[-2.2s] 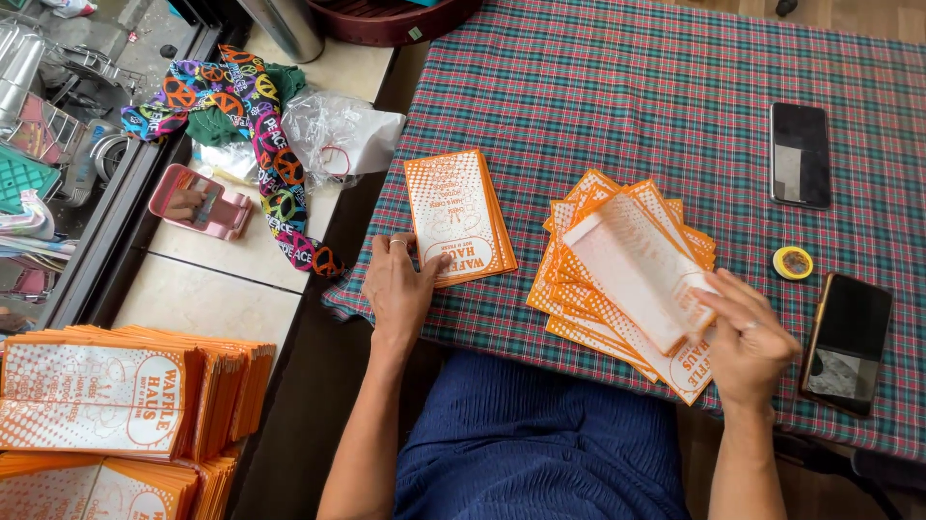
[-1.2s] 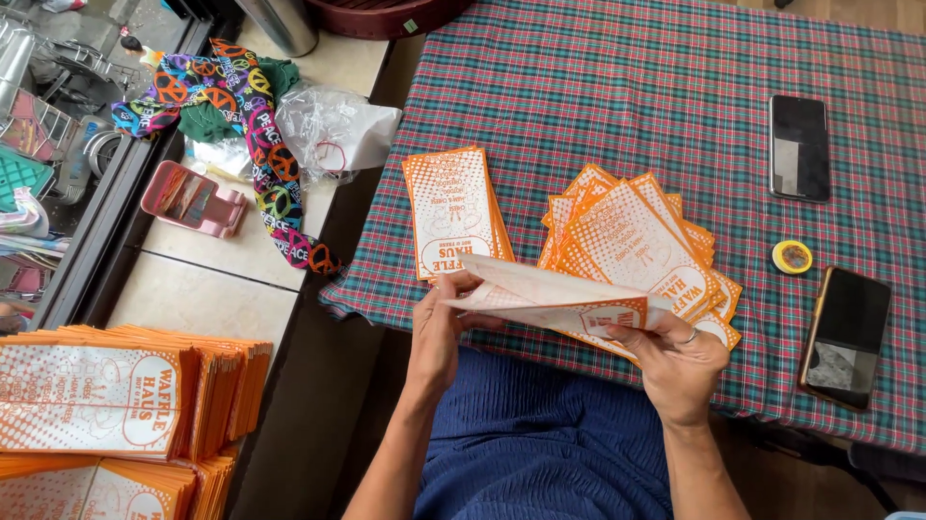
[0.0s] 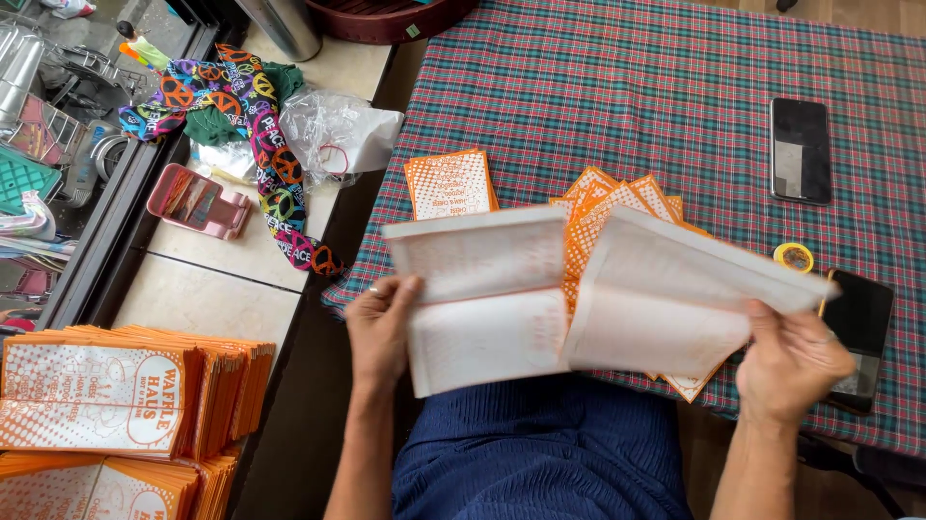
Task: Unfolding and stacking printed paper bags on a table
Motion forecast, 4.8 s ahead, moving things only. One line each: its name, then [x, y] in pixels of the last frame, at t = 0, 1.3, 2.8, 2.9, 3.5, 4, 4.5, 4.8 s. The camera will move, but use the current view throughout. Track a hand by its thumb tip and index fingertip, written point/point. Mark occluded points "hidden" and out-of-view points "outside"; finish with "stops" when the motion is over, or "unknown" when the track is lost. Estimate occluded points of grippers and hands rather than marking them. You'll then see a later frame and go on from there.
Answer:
orange and white paper bag: [485, 300] [472, 302] [632, 248] [632, 248] [632, 248] [632, 248] hidden hidden
orange and white paper bag: [677, 296] [647, 277] hidden hidden hidden hidden hidden hidden
orange and white paper bag: hidden hidden [548, 290] [542, 296] [570, 336] [571, 341] [484, 308] [566, 339]
orange and white paper bag: hidden hidden hidden hidden hidden hidden [641, 266] [635, 236]
left hand: [414, 281]/[421, 288] [396, 280]/[400, 290] [455, 288]/[454, 285] [436, 278]/[441, 256] [494, 308]/[499, 305] [495, 309]/[494, 312] [414, 291]/[415, 294] [495, 305]/[496, 309]
right hand: [748, 299]/[785, 283] [720, 315]/[677, 301] [596, 307]/[590, 301] [615, 314]/[618, 309] [718, 354]/[656, 299] [647, 318]/[658, 292] [710, 310]/[674, 300] [636, 324]/[658, 316]

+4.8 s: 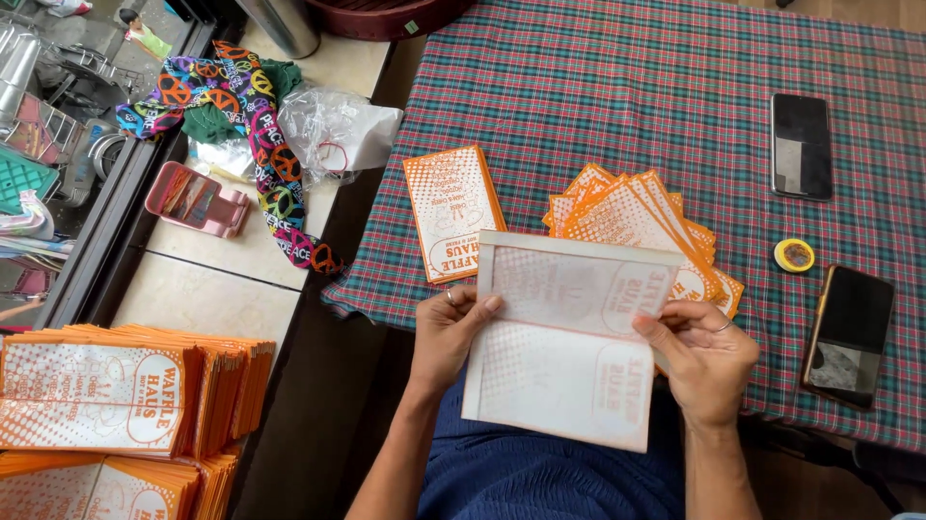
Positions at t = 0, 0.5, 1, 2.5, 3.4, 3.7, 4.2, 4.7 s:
orange and white paper bag: [567, 335] [488, 308] [553, 330] [630, 239] hidden hidden hidden hidden
orange and white paper bag: hidden [668, 312] [637, 231] hidden hidden hidden hidden hidden
orange and white paper bag: hidden hidden hidden [573, 298] [586, 304] [583, 303] [590, 333] [589, 344]
left hand: [496, 301]/[497, 306] [422, 286]/[425, 288] [483, 300]/[477, 312] [460, 280]/[507, 287] [499, 331]/[520, 343] [505, 335]/[516, 336] [504, 310]/[518, 308] [505, 313]/[507, 321]
right hand: [638, 320]/[660, 312] [748, 283]/[769, 288] [682, 314]/[675, 287] [622, 325]/[636, 311] [632, 317]/[642, 308] [638, 313]/[649, 307] [764, 346]/[658, 309] [659, 329]/[683, 291]

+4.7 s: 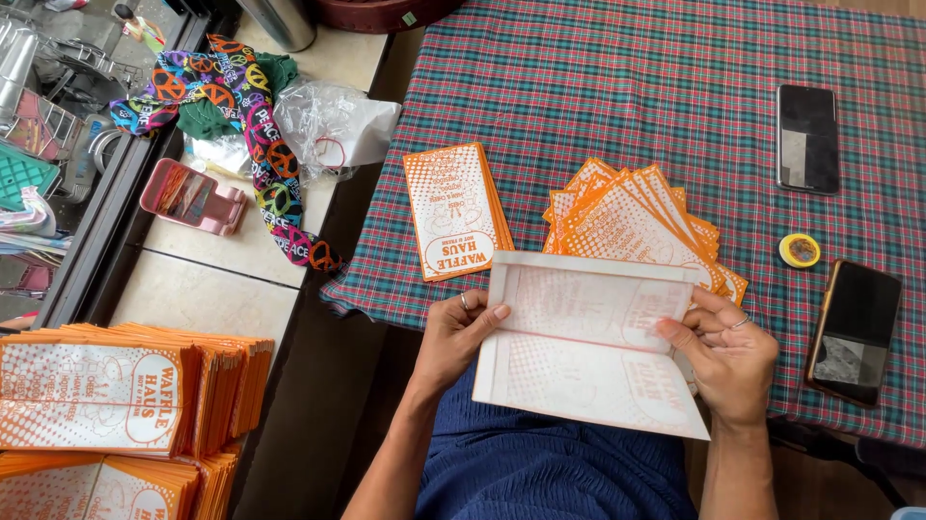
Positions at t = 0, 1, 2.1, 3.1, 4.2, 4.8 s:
orange and white paper bag: [590, 341] [583, 339] [625, 323] [627, 238] [627, 238] hidden
orange and white paper bag: hidden hidden hidden [501, 236] [564, 327] [480, 288]
left hand: [505, 310]/[507, 318] [501, 302]/[507, 302] [464, 263]/[469, 267] [490, 294]/[479, 297] [489, 290]/[493, 292] [412, 276]/[417, 280]
right hand: [661, 326]/[686, 287] [656, 323]/[678, 305] [692, 304]/[706, 292] [560, 298]/[550, 293] [634, 333]/[638, 307] [733, 290]/[764, 274]

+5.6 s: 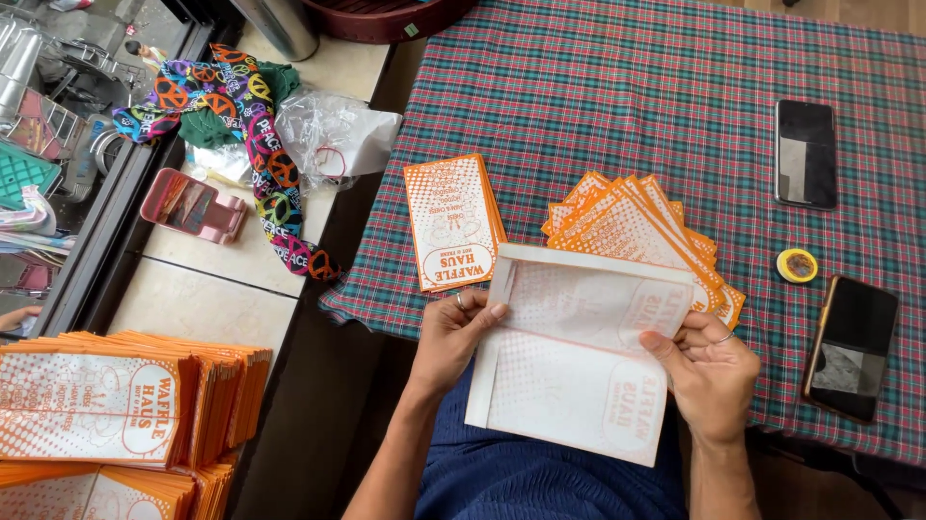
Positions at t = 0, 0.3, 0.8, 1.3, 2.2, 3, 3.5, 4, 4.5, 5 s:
orange and white paper bag: [579, 347] [487, 301] [543, 335] [635, 274] [633, 247] [633, 247] [633, 247] hidden hidden hidden
orange and white paper bag: hidden [658, 307] [631, 238] hidden hidden hidden hidden hidden hidden hidden
orange and white paper bag: hidden hidden hidden hidden [551, 288] [569, 342] [582, 342] [637, 335] [694, 328] [638, 315]
orange and white paper bag: hidden hidden hidden hidden hidden hidden [479, 339] [632, 295] [670, 213] [670, 213]
left hand: [501, 308]/[505, 311] [427, 286]/[432, 291] [470, 303]/[475, 305] [440, 263]/[396, 243] [446, 286]/[439, 274] [502, 311]/[498, 283] [482, 299]/[484, 302] [537, 244]/[548, 239] [606, 228]/[623, 223] [552, 270]/[556, 280]
right hand: [645, 339]/[665, 319] [728, 311]/[749, 301] [667, 324]/[659, 306] [750, 306]/[704, 295] [600, 334]/[610, 338] [632, 353]/[645, 323] [659, 332]/[678, 311] unknown

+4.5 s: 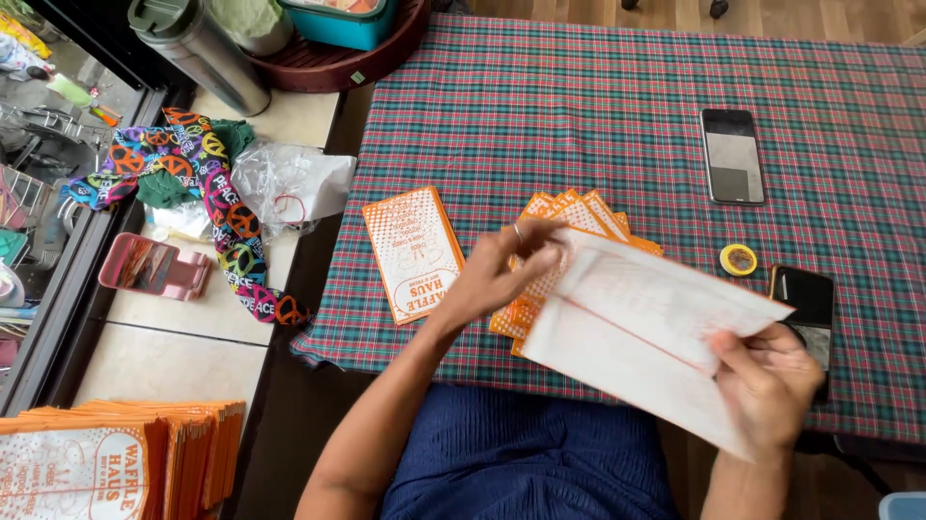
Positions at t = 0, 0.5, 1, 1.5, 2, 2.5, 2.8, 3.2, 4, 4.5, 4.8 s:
orange and white paper bag: [651, 332] [597, 325] [595, 344] [583, 345] [477, 325] [487, 303] [594, 348] [595, 292] [590, 314] stops
orange and white paper bag: hidden hidden hidden hidden [632, 306] [591, 273] [591, 273] hidden hidden hidden hidden
orange and white paper bag: hidden hidden hidden hidden hidden [409, 231] [409, 231] [404, 249] [381, 257] [471, 326] [530, 359]
left hand: [548, 248]/[566, 242] [506, 292]/[512, 301] [504, 300]/[524, 316] [507, 314]/[515, 313] [405, 299]/[412, 301] [402, 289]/[393, 300] [494, 281]/[509, 275] [411, 277]/[364, 254] [373, 280]/[353, 269] [402, 323]/[411, 311] [440, 338]/[468, 335]
right hand: [721, 334]/[739, 317] [672, 309]/[685, 286] [658, 303]/[673, 288] [647, 317]/[664, 307] [722, 291]/[746, 286] [669, 325]/[660, 306] [668, 345]/[665, 315] [677, 310]/[639, 290] [634, 311]/[621, 306] [531, 349]/[531, 339] [588, 398]/[610, 369]

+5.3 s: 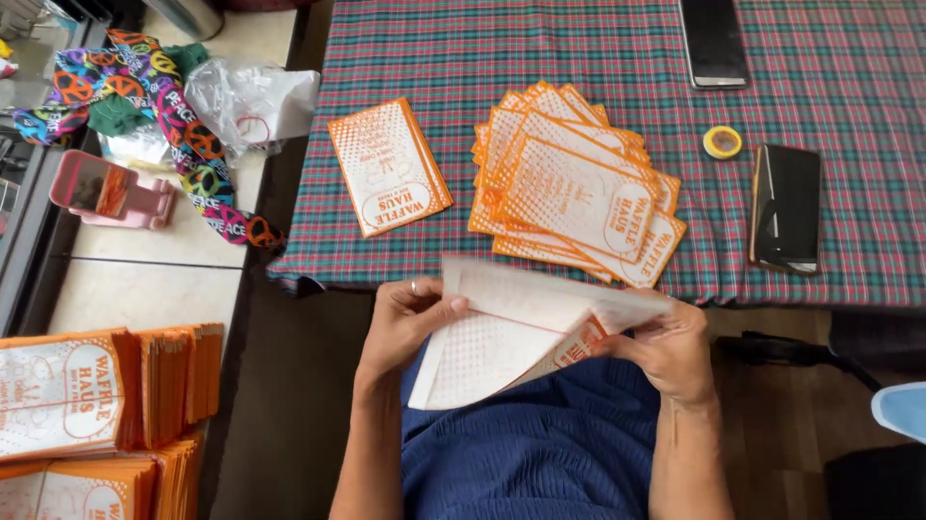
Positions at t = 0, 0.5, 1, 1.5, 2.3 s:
fanned pile of orange printed paper bags: [572, 185] [572, 185] [572, 185] [572, 185] [585, 239]
orange and white paper bag: [528, 325] [567, 364] [400, 228] [413, 189] [413, 189]
orange and white paper bag: hidden hidden [632, 253] [590, 231] [583, 248]
left hand: [470, 302]/[465, 299] [493, 323]/[493, 325] [337, 228]/[341, 232] [499, 279]/[486, 278] [574, 251]/[531, 244]
right hand: [594, 341]/[608, 311] [636, 347]/[657, 337] [708, 271]/[724, 258] [664, 194]/[654, 183] [576, 219]/[602, 200]

